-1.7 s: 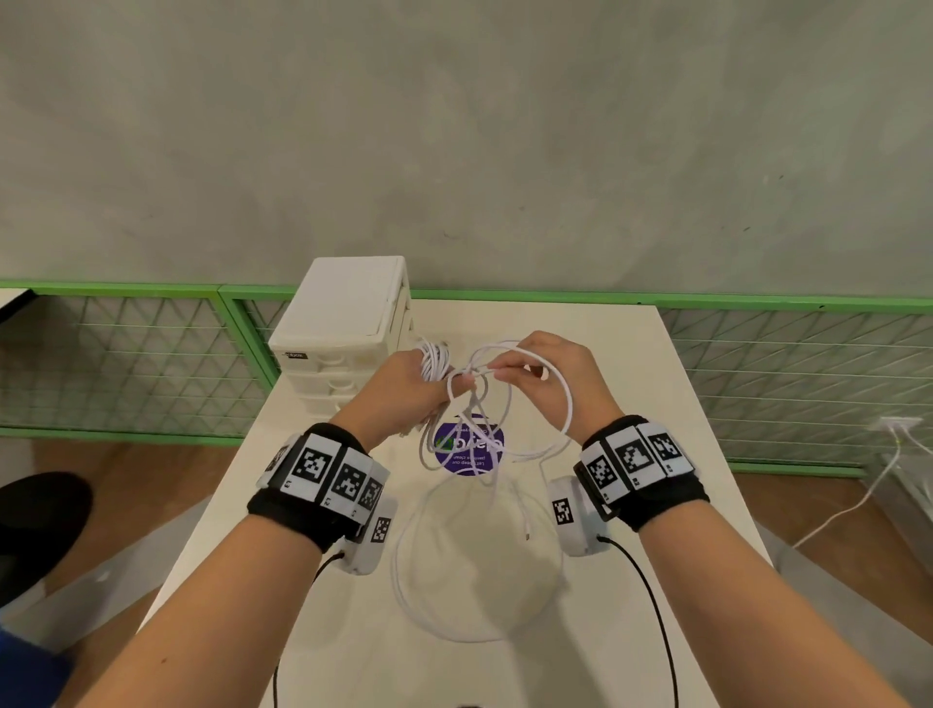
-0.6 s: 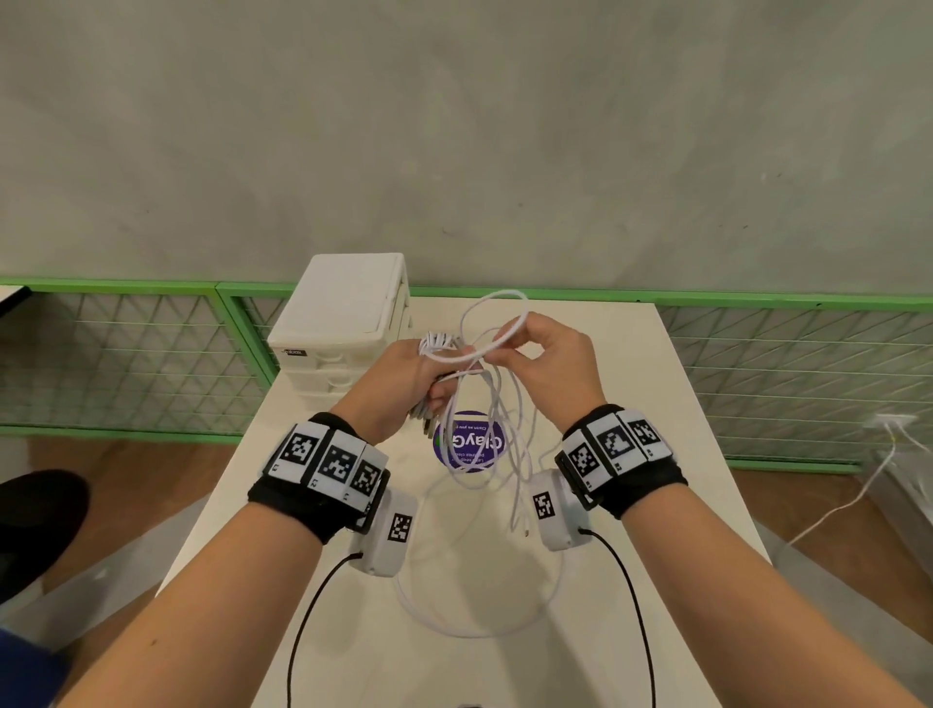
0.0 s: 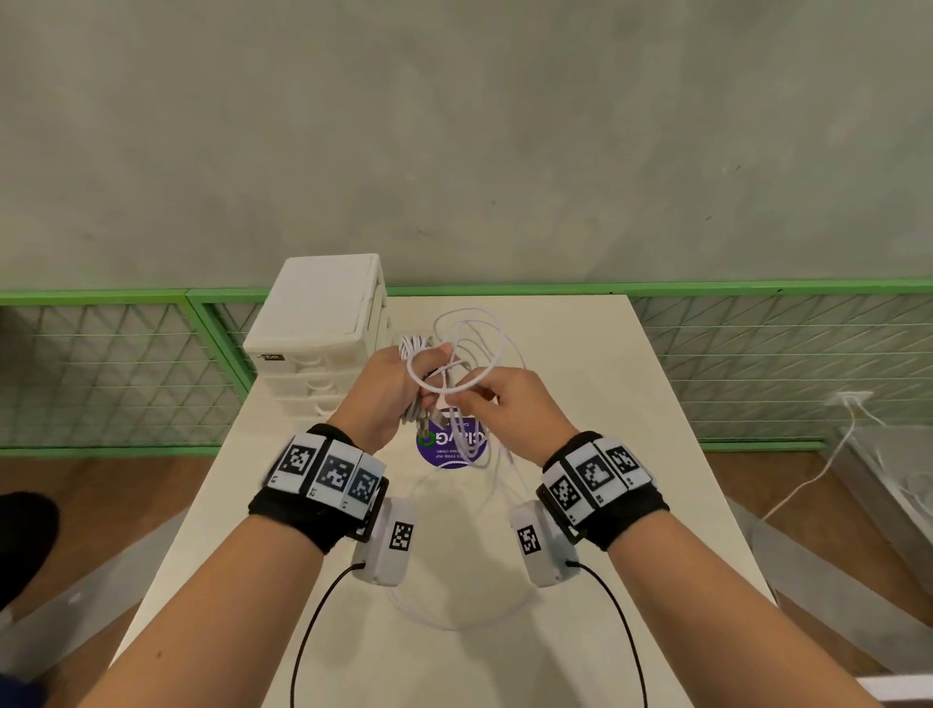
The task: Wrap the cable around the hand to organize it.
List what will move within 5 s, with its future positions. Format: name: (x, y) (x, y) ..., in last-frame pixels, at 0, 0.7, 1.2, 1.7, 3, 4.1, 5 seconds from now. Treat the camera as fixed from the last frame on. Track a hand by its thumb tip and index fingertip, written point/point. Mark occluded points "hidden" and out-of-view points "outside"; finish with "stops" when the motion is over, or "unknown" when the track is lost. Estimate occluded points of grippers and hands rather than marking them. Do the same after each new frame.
bunch of white cables: (449, 368) (469, 379) (465, 374) (395, 350) (397, 348) (443, 369) (404, 352)
left hand: (452, 347)/(441, 379) (468, 365)/(457, 394) (455, 363)/(447, 387) (379, 339)/(389, 349) (382, 330)/(391, 337) (442, 346)/(443, 362) (394, 344)/(390, 344)
right hand: (451, 393)/(452, 402) (466, 385)/(456, 414) (480, 391)/(473, 405) (514, 413)/(528, 426) (527, 387)/(520, 394) (495, 434)/(494, 426) (553, 426)/(551, 407)

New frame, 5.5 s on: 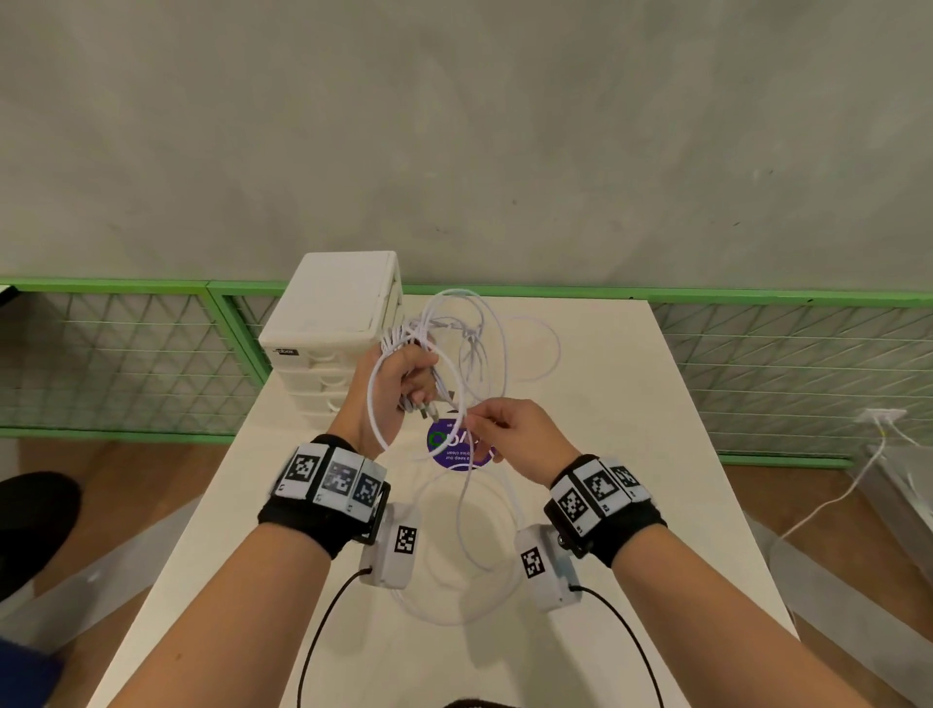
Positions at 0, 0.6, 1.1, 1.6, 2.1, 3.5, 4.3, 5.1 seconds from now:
bunch of white cables: (430, 362) (466, 350) (463, 382) (476, 374) (479, 381) (451, 377) (446, 388) (440, 401)
left hand: (434, 358)/(429, 362) (462, 344)/(444, 381) (477, 389)/(453, 414) (478, 380)/(457, 407) (460, 386)/(449, 410) (441, 358)/(428, 383) (432, 383)/(402, 414) (422, 383)/(397, 414)
right hand: (467, 417)/(463, 429) (506, 386)/(510, 384) (497, 401)/(517, 375) (516, 397)/(530, 385) (533, 397)/(534, 370) (516, 398)/(521, 386) (551, 389)/(545, 388) (563, 433)/(571, 432)

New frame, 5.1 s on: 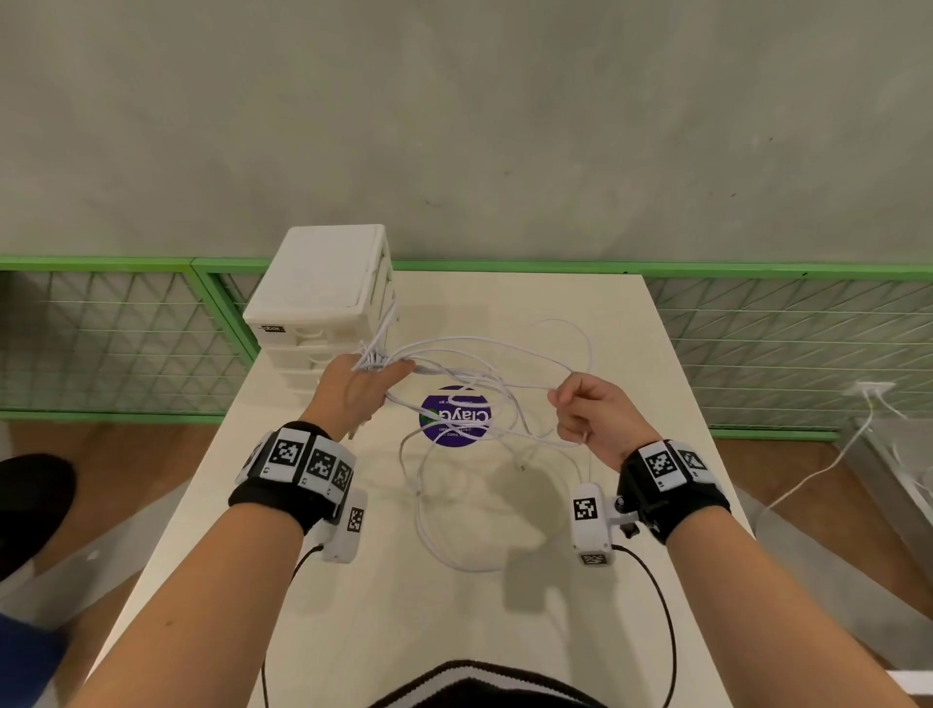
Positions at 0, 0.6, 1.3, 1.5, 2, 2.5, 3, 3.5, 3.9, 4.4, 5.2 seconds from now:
bunch of white cables: (430, 377) (417, 383) (434, 374) (420, 374) (427, 370) (407, 376) (431, 368) (448, 368) (452, 366) (434, 369) (424, 357)
left hand: (411, 359)/(386, 390) (395, 367)/(372, 394) (421, 354)/(399, 384) (397, 351)/(377, 383) (410, 348)/(386, 381) (382, 350)/(363, 382) (420, 339)/(401, 385) (450, 345)/(464, 395) (448, 357)/(442, 374) (429, 347)/(420, 367) (413, 347)/(410, 363)
right hand: (554, 408)/(562, 406) (597, 417)/(597, 422) (568, 411)/(540, 417) (583, 415)/(560, 422) (522, 389)/(523, 397) (558, 431)/(567, 437) (514, 390)/(508, 377) (511, 375)/(505, 369) (521, 362)/(517, 359) (501, 377)/(493, 366) (484, 372)/(489, 369)

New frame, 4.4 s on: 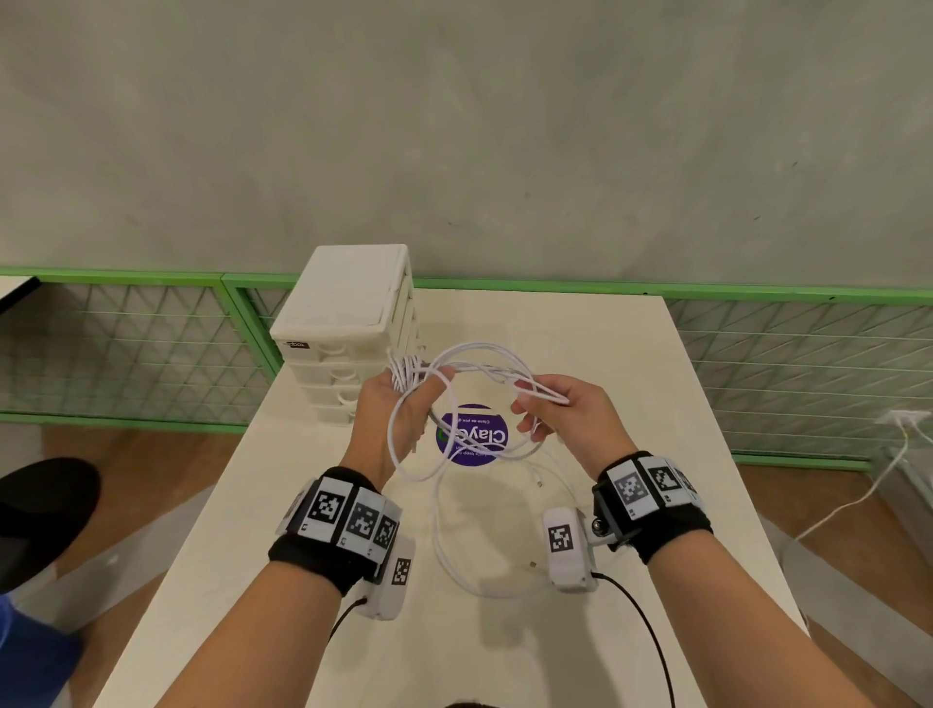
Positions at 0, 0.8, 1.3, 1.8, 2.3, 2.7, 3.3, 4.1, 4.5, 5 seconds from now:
bunch of white cables: (455, 388) (444, 377) (449, 378) (453, 376) (451, 375) (458, 379) (423, 374) (451, 372) stops
left hand: (450, 368)/(441, 386) (434, 367)/(430, 382) (442, 362)/(451, 361) (446, 358)/(453, 379) (439, 357)/(451, 351) (445, 371)/(462, 356) (401, 357)/(413, 376) (436, 359)/(453, 378) (442, 359)/(455, 382) (447, 356)/(425, 388)
right hand: (521, 398)/(513, 387) (503, 393)/(509, 390) (511, 381)/(513, 367) (514, 383)/(504, 340) (515, 374)/(504, 349) (526, 370)/(512, 359) (616, 363)/(609, 360) (508, 380)/(498, 381) (499, 392)/(500, 385) (496, 376)/(493, 354)

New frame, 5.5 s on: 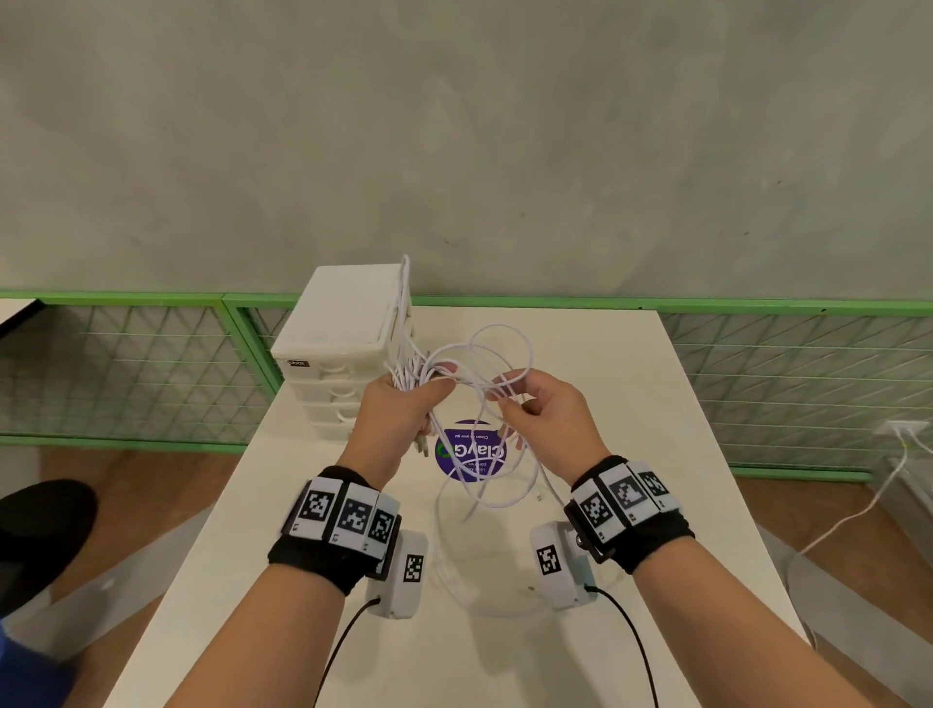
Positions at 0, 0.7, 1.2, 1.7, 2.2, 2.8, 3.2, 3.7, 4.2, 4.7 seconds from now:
bunch of white cables: (455, 385) (458, 389) (459, 390) (459, 393) (443, 402) (417, 412) (423, 419) (445, 401) (460, 404) (452, 403)
left hand: (447, 381)/(434, 396) (455, 384)/(445, 395) (451, 383)/(444, 390) (449, 382)/(441, 391) (442, 405)/(426, 415) (391, 412)/(380, 417) (405, 417)/(388, 422) (439, 378)/(413, 396) (459, 396)/(438, 396) (463, 402)/(458, 368)
right hand: (502, 400)/(492, 389) (521, 370)/(496, 380) (524, 404)/(500, 395) (502, 388)/(483, 400) (519, 403)/(522, 406) (625, 362)/(614, 391) (593, 414)/(610, 380) (553, 470)/(527, 471) (540, 383)/(521, 384) (507, 413)/(481, 405)

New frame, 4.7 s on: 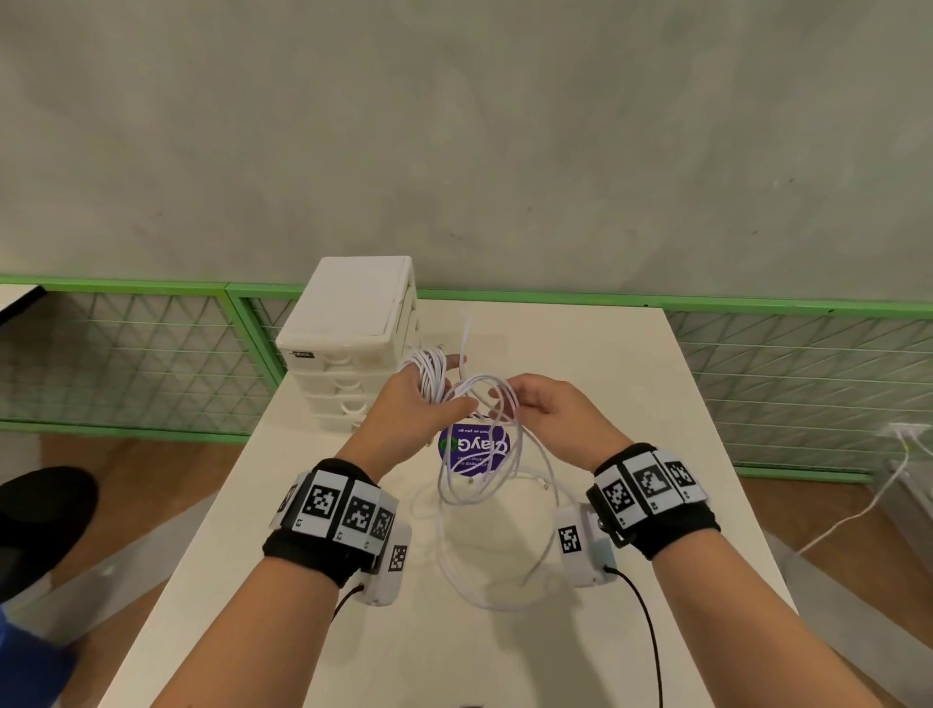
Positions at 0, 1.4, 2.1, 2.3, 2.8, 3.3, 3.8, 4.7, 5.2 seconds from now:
bunch of white cables: (459, 397) (404, 400) (426, 358) (413, 352) (364, 336) (433, 337) (441, 353) (461, 351) (478, 355)
left hand: (471, 397)/(466, 362) (369, 409)/(359, 422) (421, 351)/(415, 364) (405, 347)/(408, 353) (353, 329)/(338, 346) (439, 332)/(432, 338) (445, 347)/(430, 346) (484, 350)/(450, 361) (498, 330)/(509, 371)
right hand: (514, 408)/(489, 400) (687, 409)/(680, 405) (502, 419)/(492, 400) (534, 421)/(521, 414) (669, 466)/(648, 452) (482, 395)/(482, 362) (539, 399)/(538, 404) (511, 359)/(488, 350) (489, 394)/(476, 395)

